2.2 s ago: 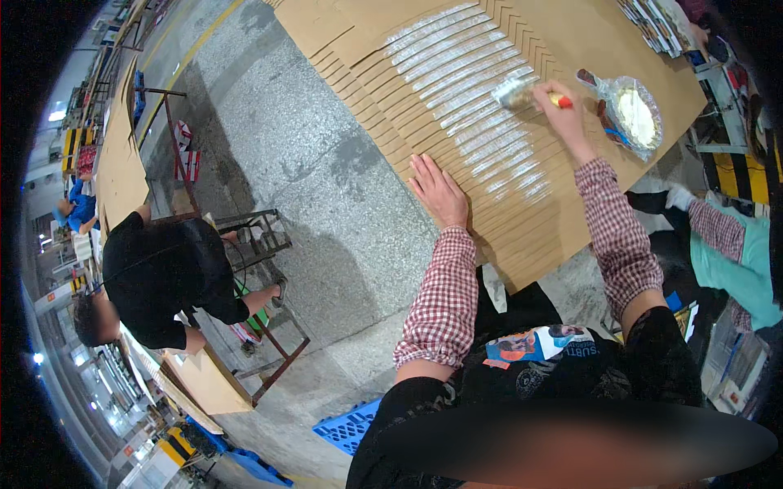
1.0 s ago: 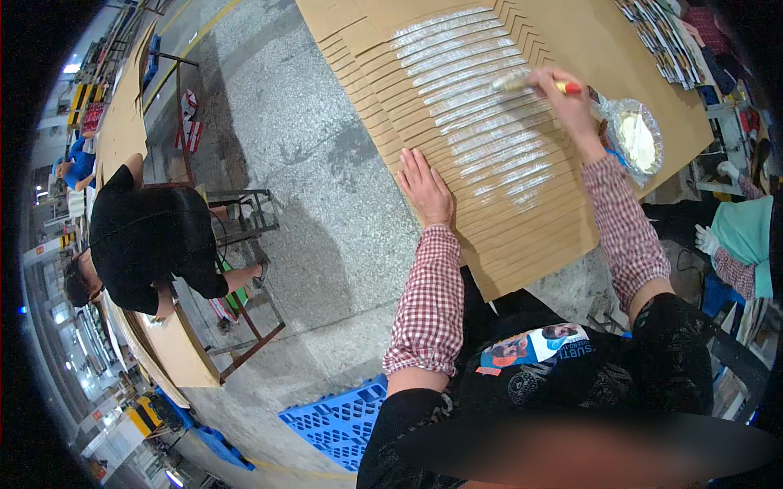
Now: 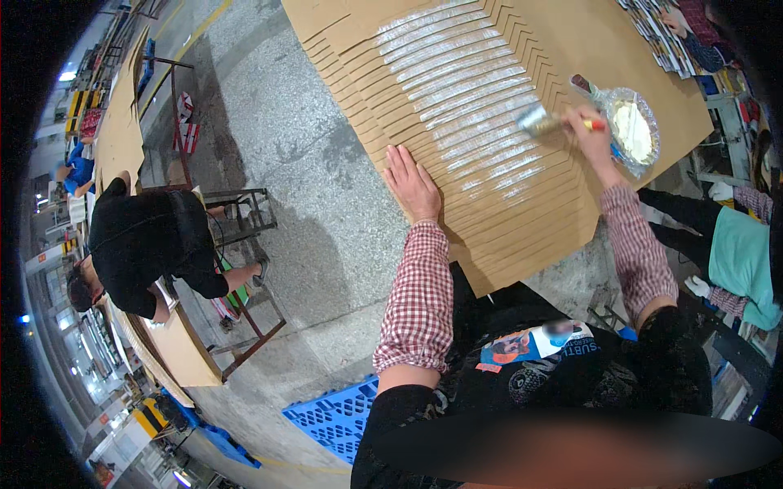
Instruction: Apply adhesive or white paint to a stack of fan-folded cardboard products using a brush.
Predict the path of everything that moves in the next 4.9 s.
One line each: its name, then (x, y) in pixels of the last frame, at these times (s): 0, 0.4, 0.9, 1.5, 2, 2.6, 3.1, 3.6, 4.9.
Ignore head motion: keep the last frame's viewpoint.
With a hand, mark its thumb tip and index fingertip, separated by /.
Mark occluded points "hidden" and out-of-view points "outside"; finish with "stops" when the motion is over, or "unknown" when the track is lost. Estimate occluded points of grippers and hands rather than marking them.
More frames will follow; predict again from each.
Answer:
paintbrush with red-tipped wooden handle: (557, 122) (557, 124) (518, 34) (497, 73) (663, 144) (654, 130) (645, 175) (554, 274) (500, 212)
left hand: (419, 165)/(400, 146) (418, 166)/(399, 147) (417, 165)/(398, 146) (419, 165)/(402, 146) (409, 246)/(385, 243) (449, 261)/(456, 262) (469, 255)/(474, 257) (469, 249)/(480, 253) (481, 243)/(487, 251)
right hand: (568, 109)/(566, 118) (570, 114)/(568, 123) (525, 22)/(523, 30) (503, 63)/(511, 66) (671, 138)/(669, 138) (666, 124)/(661, 122) (659, 173)/(656, 174) (557, 269)/(563, 272) (504, 204)/(516, 207)

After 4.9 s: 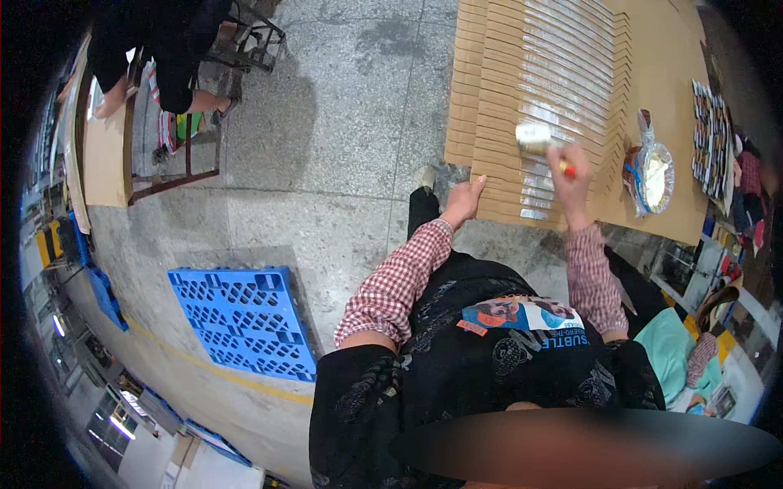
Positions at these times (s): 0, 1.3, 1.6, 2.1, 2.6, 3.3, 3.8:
paintbrush with red-tipped wooden handle: (546, 149) (541, 206) (545, 224) (601, 165) (575, 220) (588, 161) (641, 161)
left hand: (483, 178)/(478, 192) (481, 179)/(481, 197) (477, 174)/(481, 195) (478, 172)/(480, 191) (473, 166)/(475, 187) (471, 175)/(476, 192) (469, 176)/(473, 191)
right hand: (555, 144)/(561, 155) (543, 211)/(549, 215) (549, 234)/(553, 240) (606, 178)/(605, 185) (584, 225)/(585, 231) (597, 163)/(595, 170) (652, 175)/(647, 166)

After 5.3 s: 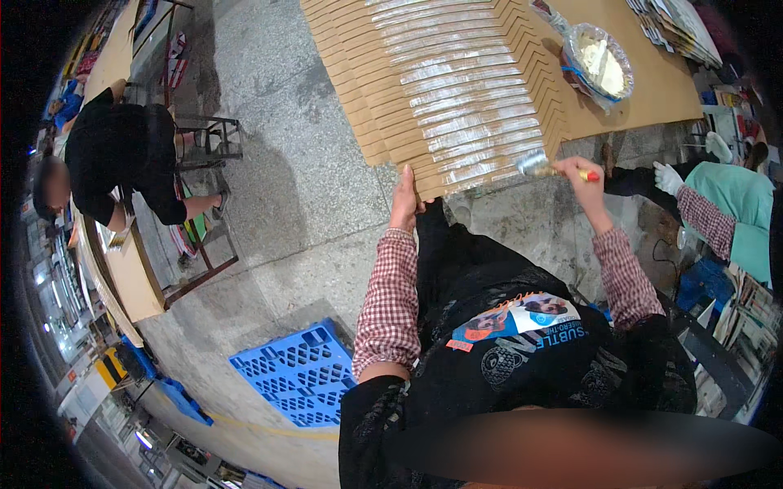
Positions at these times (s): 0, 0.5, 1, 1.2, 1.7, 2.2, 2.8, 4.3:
paintbrush with red-tipped wooden handle: (555, 169) (566, 187) (561, 169) (549, 182) (517, 186) (518, 151) (498, 41) (429, 63)
right hand: (564, 161)/(559, 162) (574, 181)/(567, 181) (570, 177)/(565, 176) (555, 182)/(554, 180) (523, 180)/(522, 181) (514, 137)/(518, 140) (502, 41)/(500, 42) (427, 56)/(436, 58)

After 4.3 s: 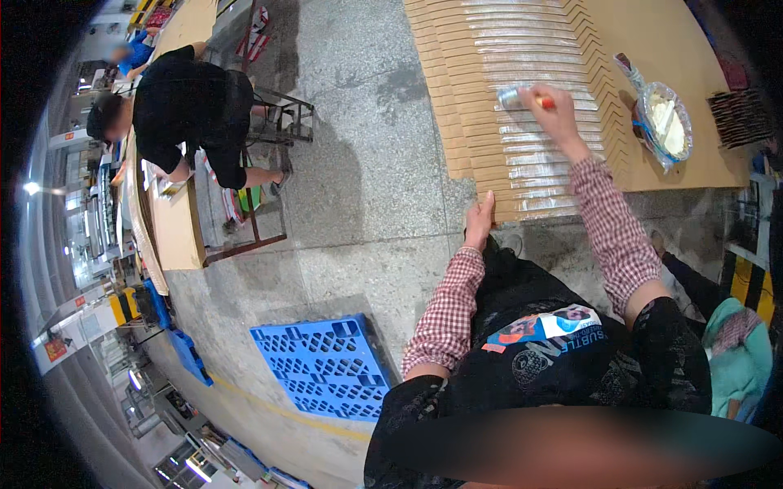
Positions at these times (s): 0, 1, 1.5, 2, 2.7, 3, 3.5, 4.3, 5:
paintbrush with red-tipped wooden handle: (525, 99) (549, 240) (563, 231) (580, 241) (603, 240) (617, 227) (621, 247) (613, 245) (614, 237)
left hand: (489, 193)/(496, 205) (496, 192)/(505, 202) (494, 193)/(501, 205) (491, 193)/(497, 205) (487, 187)/(490, 205) (487, 189)/(489, 208) (488, 190)/(488, 211) (486, 190)/(487, 213) (472, 204)/(474, 219)
right hand: (525, 93)/(530, 95) (548, 241)/(550, 237) (564, 245)/(564, 243) (589, 244)/(586, 240) (607, 240)/(605, 236) (625, 235)/(620, 231) (628, 248)/(622, 246) (621, 247)/(615, 245) (621, 245)/(614, 243)

